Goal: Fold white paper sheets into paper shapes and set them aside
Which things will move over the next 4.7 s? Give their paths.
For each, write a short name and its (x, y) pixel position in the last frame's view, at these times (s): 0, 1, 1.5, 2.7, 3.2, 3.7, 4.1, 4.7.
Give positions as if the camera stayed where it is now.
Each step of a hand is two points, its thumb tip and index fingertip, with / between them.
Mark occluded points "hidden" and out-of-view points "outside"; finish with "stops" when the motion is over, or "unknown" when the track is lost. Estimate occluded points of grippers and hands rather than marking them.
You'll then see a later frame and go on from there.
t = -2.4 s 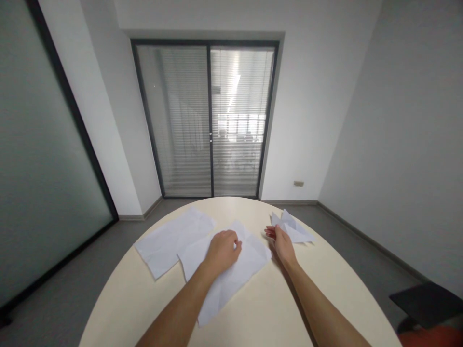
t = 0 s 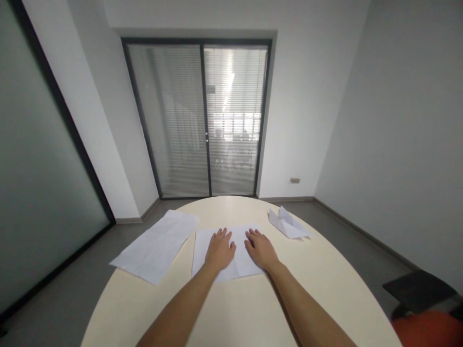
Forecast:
white paper sheet: (229, 254) (229, 253) (229, 254) (233, 252) (230, 251) (231, 216) (230, 228) (234, 243)
left hand: (233, 243)/(232, 233) (231, 240)/(237, 239) (230, 243)/(232, 235) (228, 236)/(226, 226) (219, 231)/(212, 222) (214, 222)/(209, 208) (224, 233)/(221, 234) (231, 250)/(227, 236)
right hand: (247, 241)/(245, 233) (245, 242)/(244, 232) (245, 242)/(243, 234) (231, 263)/(229, 238) (235, 261)/(224, 242) (248, 234)/(239, 226) (242, 243)/(232, 240) (238, 242)/(234, 243)

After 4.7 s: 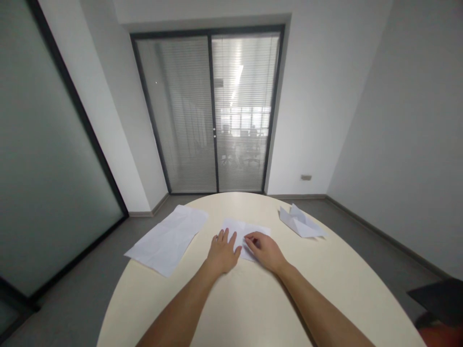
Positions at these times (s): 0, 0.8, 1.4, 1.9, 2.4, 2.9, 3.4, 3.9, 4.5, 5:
white paper sheet: (244, 240) (241, 249) (244, 250) stops
right hand: (248, 240)/(244, 241) (247, 258)/(244, 238) (252, 248)/(251, 233) (251, 248)/(248, 234) unknown

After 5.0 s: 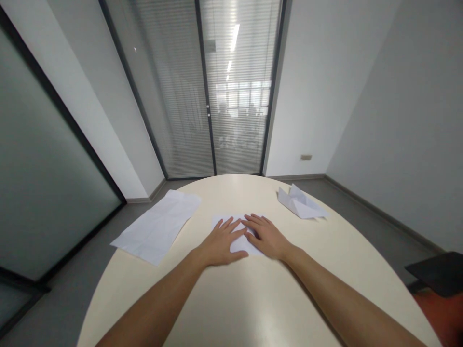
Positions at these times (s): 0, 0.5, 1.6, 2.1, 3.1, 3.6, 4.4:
white paper sheet: (239, 236) (241, 236) (237, 220) stops
left hand: (247, 257)/(248, 229) (245, 252)/(248, 228) (239, 234)/(244, 229) (234, 225)/(236, 226) (230, 223)/(237, 220) (233, 228)/(236, 224) (241, 239)/(246, 237)
right hand: (248, 235)/(241, 221) (248, 240)/(242, 224) (248, 237)/(241, 231) (257, 226)/(251, 224) (260, 220)/(257, 219) (259, 223)/(255, 216) (249, 235)/(243, 222)

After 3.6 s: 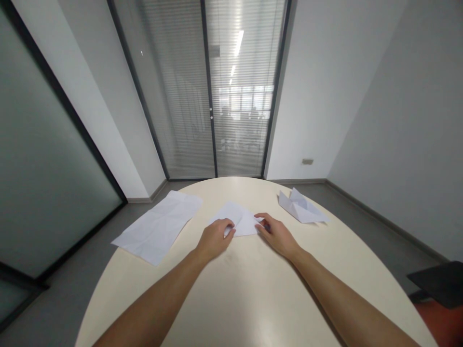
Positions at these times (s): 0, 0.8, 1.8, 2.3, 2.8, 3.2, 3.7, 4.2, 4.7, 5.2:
left hand: (233, 230)/(236, 226) (240, 241)/(245, 239) (240, 248)/(251, 242) (243, 249)/(253, 242) (242, 247)/(252, 239) (241, 241)/(246, 234) (241, 240)/(244, 237) (239, 237)/(244, 235) (240, 235)/(243, 235) (235, 230)/(239, 226)
right hand: (258, 225)/(255, 218) (248, 237)/(242, 225) (253, 229)/(252, 221) (253, 230)/(250, 221) (252, 231)/(248, 222) (250, 235)/(245, 226) (247, 238)/(243, 233) (248, 237)/(243, 235) (250, 237)/(245, 240) (251, 240)/(247, 240)

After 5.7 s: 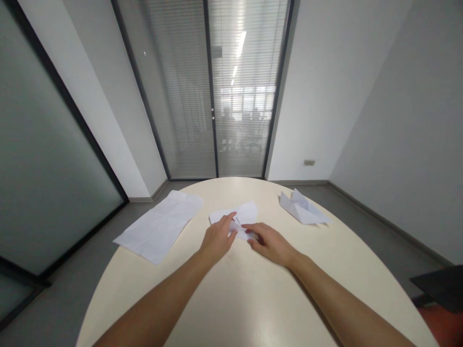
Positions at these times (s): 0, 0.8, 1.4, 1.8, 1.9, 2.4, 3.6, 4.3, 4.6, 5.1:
white paper sheet: (238, 221) (238, 220) (239, 221) (239, 221) (240, 221) (242, 225) stops
left hand: (234, 231)/(236, 214) (231, 230)/(234, 225) (236, 235)/(240, 228) (240, 239)/(244, 231) (240, 239)/(244, 231) (241, 238)/(243, 238) stops
right hand: (252, 241)/(242, 228) (250, 242)/(242, 238) (250, 243)/(242, 236) (249, 243)/(241, 234) (249, 243)/(242, 232) (251, 234)/(246, 230) (255, 232)/(256, 213) stops

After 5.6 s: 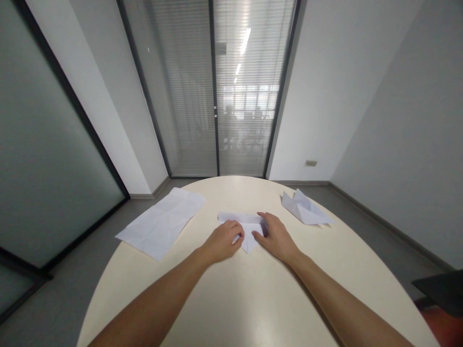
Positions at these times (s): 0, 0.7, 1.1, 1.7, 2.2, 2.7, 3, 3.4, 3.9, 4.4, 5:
right hand: (256, 231)/(257, 214) (256, 232)/(253, 224) stops

